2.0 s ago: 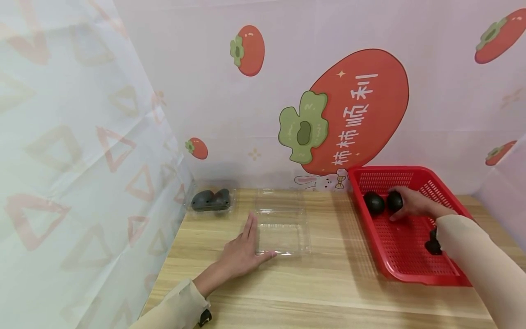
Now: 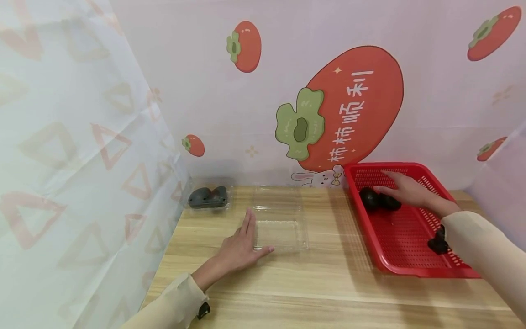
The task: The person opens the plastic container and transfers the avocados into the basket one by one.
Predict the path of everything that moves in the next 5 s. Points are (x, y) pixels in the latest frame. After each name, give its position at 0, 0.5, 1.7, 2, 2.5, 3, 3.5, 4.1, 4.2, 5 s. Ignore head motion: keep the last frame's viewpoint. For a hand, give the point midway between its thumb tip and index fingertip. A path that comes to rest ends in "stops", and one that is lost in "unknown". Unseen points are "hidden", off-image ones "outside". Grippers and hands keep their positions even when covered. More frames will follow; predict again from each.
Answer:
right hand: (375, 183) (368, 182) (343, 190) (336, 196) (323, 204) (310, 216) (298, 232) stops

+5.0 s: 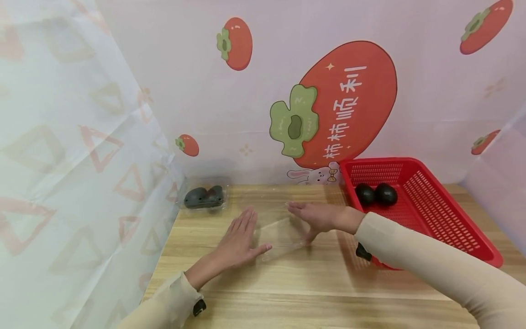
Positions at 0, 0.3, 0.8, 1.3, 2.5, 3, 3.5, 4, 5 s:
empty clear plastic clamshell container: (275, 225) (276, 227) (277, 232) (277, 235) (276, 238) (272, 241) (263, 242) (247, 243) (219, 249)
left hand: (263, 230) (274, 238) (277, 244) (279, 243) (274, 240) (267, 242) (254, 245) (237, 246) (208, 251)
right hand: (296, 227) (298, 226) (298, 228) (299, 225) (298, 232) (293, 232) (282, 234) (265, 234) (236, 238)

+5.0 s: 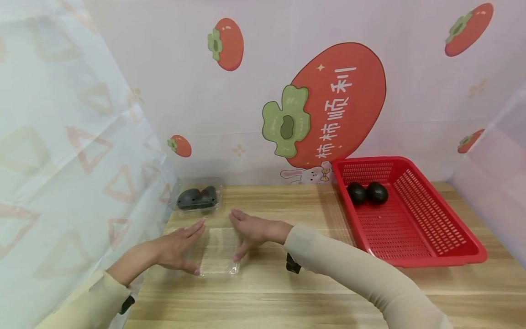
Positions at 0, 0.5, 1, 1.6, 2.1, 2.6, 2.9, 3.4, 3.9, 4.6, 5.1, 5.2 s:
empty clear plastic clamshell container: (212, 249) (203, 251) stops
clear plastic container with two avocados: (197, 197) (197, 197) (197, 197) (197, 197) (197, 197) (197, 197) (197, 197) (198, 197) (197, 196) (211, 191) (228, 190) (231, 191)
left hand: (202, 252) (194, 253) (190, 253) (194, 221) (173, 186) (172, 186) (173, 186) (174, 189) (174, 188) (192, 191) (208, 196) (210, 197)
right hand: (230, 238) (223, 238) (219, 238) (213, 213) (221, 195) (219, 192) (217, 194) (216, 194) (217, 193) (230, 195) (251, 194) (255, 195)

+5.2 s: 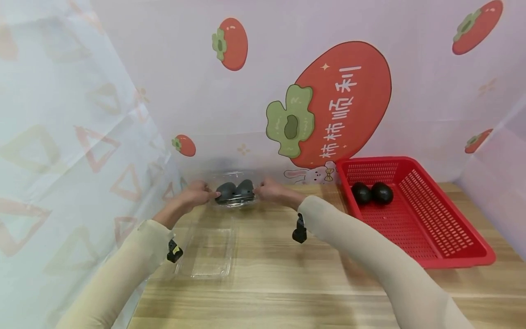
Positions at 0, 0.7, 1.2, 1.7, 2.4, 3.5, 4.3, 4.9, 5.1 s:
clear plastic container with two avocados: (235, 190) (257, 198) (272, 203) (283, 215) (287, 220) (288, 216) stops
left hand: (214, 196) (235, 205) (247, 211) (257, 223) (263, 229) (272, 204) (305, 224) (316, 233) (318, 232)
right hand: (258, 195) (284, 205) (298, 211) (309, 225) (314, 230) (318, 221) (319, 237) stops

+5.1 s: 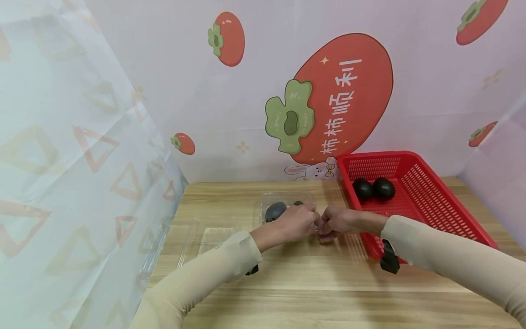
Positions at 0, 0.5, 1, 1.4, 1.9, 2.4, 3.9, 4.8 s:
left hand: (319, 229) (319, 230) (316, 228) (313, 229) (315, 228) (318, 229) (253, 218) (260, 234)
right hand: (318, 234) (318, 234) (317, 234) (316, 233) (315, 234) (314, 235) (291, 213) (270, 224)

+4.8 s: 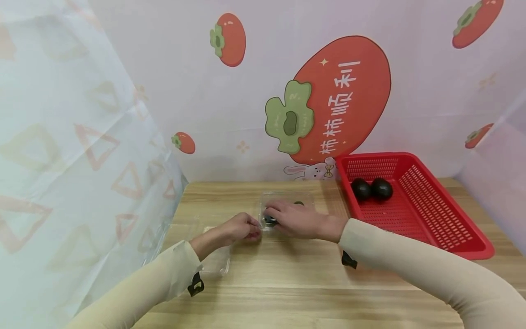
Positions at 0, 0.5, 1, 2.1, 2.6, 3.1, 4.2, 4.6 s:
right hand: (269, 223) (265, 226) (264, 229) (262, 229) (261, 229) (261, 225) (281, 219) (282, 211)

